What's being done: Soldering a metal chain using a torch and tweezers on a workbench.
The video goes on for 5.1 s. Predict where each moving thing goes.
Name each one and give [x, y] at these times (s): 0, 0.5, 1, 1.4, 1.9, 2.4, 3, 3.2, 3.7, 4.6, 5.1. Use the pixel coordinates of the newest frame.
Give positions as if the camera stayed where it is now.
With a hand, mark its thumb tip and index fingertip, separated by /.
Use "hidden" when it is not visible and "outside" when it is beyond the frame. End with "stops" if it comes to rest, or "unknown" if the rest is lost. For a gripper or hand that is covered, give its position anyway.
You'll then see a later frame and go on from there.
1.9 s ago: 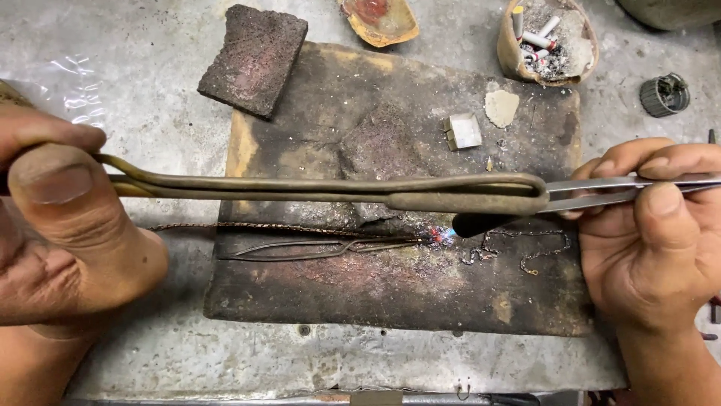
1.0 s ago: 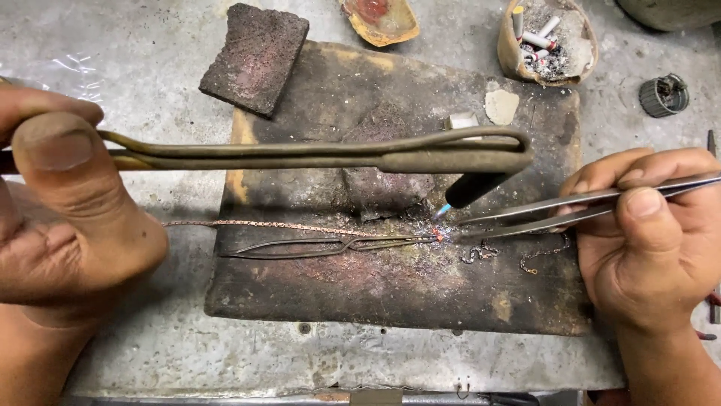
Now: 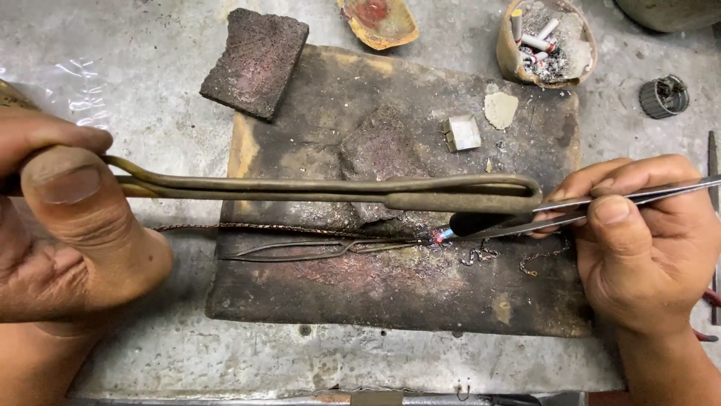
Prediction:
brass gas soldering torch: [270, 189] [265, 172] [259, 145] [248, 108] [264, 210] [265, 214] [269, 212] [266, 212] [268, 209] [242, 131] [237, 137]
long steel tweezers: [591, 208] [590, 207] [609, 214] [613, 343] [571, 341] [570, 343] [573, 341] [572, 341] [572, 339] [589, 334] [604, 231]
left hand: [72, 152]/[102, 149] [69, 136]/[98, 139] [61, 109]/[93, 120] [19, 79]/[38, 94] [102, 184]/[87, 147] [95, 190]/[82, 155] [106, 188]/[84, 150] [101, 189]/[82, 151] [100, 182]/[86, 149] [27, 101]/[60, 119] [15, 99]/[41, 124]
right hand: [606, 200]/[615, 189] [608, 202]/[615, 190] [637, 210]/[641, 205] [625, 347]/[628, 339] [574, 322]/[597, 347] [570, 325]/[591, 342] [570, 328]/[583, 333] [572, 326]/[584, 335] [577, 330]/[589, 337] [610, 337]/[616, 343] [651, 225]/[652, 223]

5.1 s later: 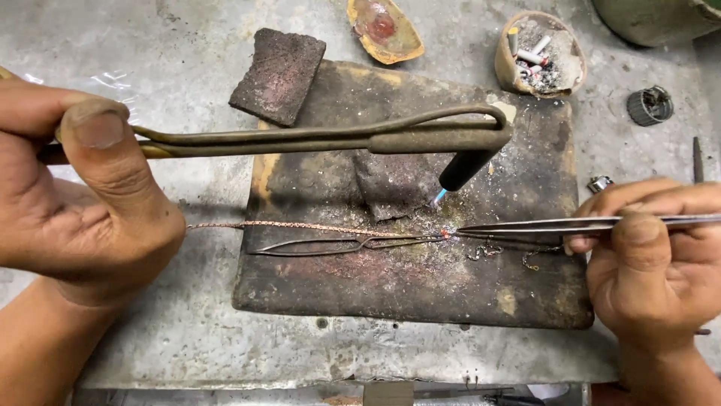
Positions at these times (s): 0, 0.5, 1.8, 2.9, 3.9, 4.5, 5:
brass gas soldering torch: [268, 141] [270, 156] [251, 138] [270, 203] [283, 209] stops
long steel tweezers: [597, 224] [591, 178] [649, 152] [610, 153] [581, 166] [576, 165] [574, 166]
left hand: [91, 105]/[104, 128] [97, 130]/[115, 138] [36, 133]/[82, 126] [64, 191]/[94, 163] [98, 221]/[115, 200] stops
right hand: [639, 217]/[639, 216] [616, 169]/[611, 163] [628, 130]/[622, 146] [609, 156]/[589, 154] [597, 159]/[587, 149] stops

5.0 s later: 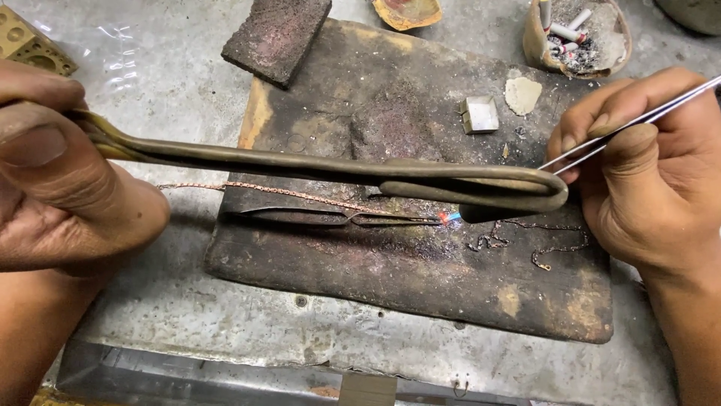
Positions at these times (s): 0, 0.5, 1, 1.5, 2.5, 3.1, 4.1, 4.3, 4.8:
brass gas soldering torch: [259, 161] [261, 164] [259, 163] [259, 166] [259, 167] [251, 109] [257, 158] stops
left hand: [18, 131]/[74, 133] [21, 133]/[75, 130] [14, 135]/[69, 141] [5, 142]/[75, 135] [12, 131]/[59, 125] [30, 82]/[77, 89] [18, 126]/[73, 134] [21, 126]/[79, 137] [25, 118]/[81, 134]

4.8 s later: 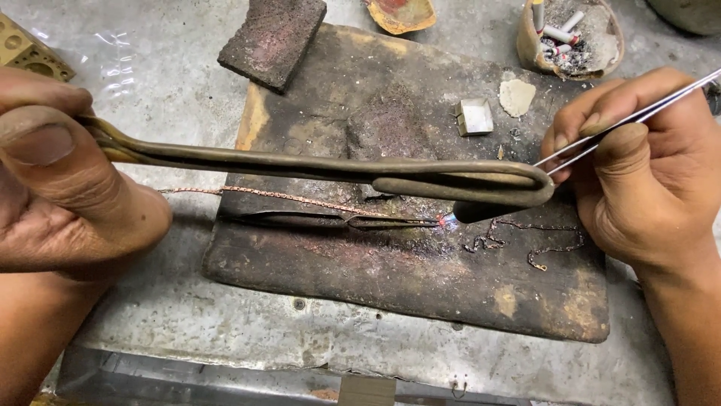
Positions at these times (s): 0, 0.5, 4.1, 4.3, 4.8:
brass gas soldering torch: [254, 162] [255, 161] outside outside outside
long steel tweezers: [593, 140] [595, 140] [584, 110] [587, 107] [601, 116]
left hand: [25, 126]/[80, 141] [28, 114]/[89, 106] outside unknown
right hand: [619, 132]/[606, 121] [614, 133]/[606, 123] [589, 109]/[583, 105] [588, 113]/[580, 106] [593, 128]/[588, 115]

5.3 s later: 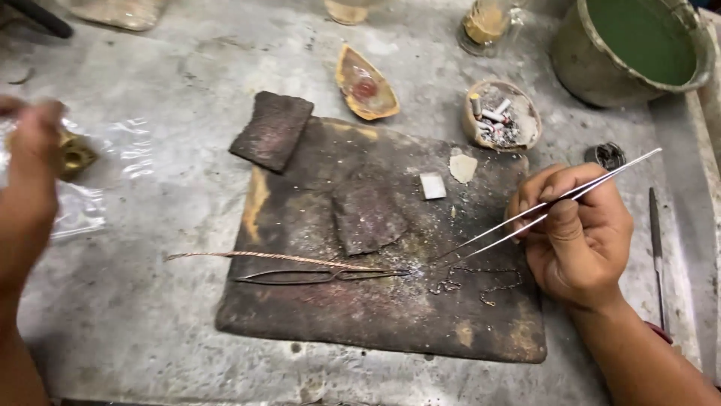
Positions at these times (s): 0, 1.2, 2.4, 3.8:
long steel tweezers: [552, 205] [523, 229] [522, 225] [527, 215]
dark cross-locking tweezers: [321, 276] [315, 275] [320, 282] [290, 190]
left hand: [74, 118]/[80, 130] [275, 263]/[260, 235] [270, 293]/[283, 267] [271, 268]/[262, 240]
right hand: [558, 205]/[550, 201] [522, 230]/[531, 223] [524, 223]/[530, 217] [520, 215]/[524, 214]

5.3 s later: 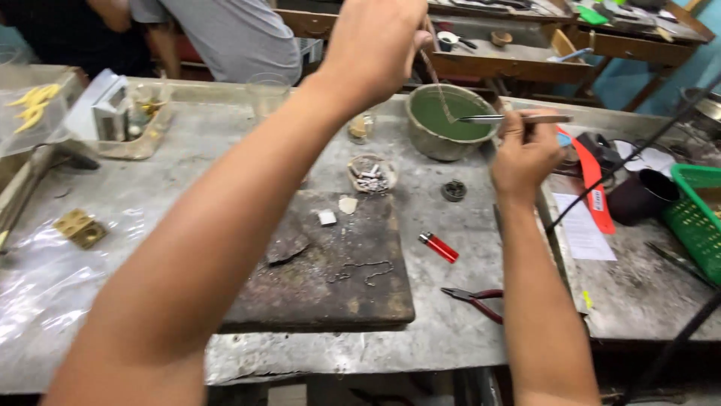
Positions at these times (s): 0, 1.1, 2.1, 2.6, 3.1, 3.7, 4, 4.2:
long steel tweezers: [516, 118] [486, 172] [462, 264] [452, 283] stops
copper-coloured chain: [435, 79] hidden [232, 304] [227, 309] [231, 304] [181, 327] [95, 357] [106, 341]
left hand: [426, 40]/[409, 36] [365, 77]/[354, 84] [149, 289]/[144, 281] [52, 309]/[61, 315] [74, 316]/[77, 322] [199, 325]/[188, 301] [151, 342]/[153, 300] [152, 335]/[143, 330]
right hand: [515, 111]/[515, 117] [476, 157]/[475, 168] [494, 296]/[468, 270] [319, 305]/[317, 296] [325, 279]/[327, 280] [202, 303]/[212, 307] [152, 303]/[156, 309] [145, 297]/[143, 309]

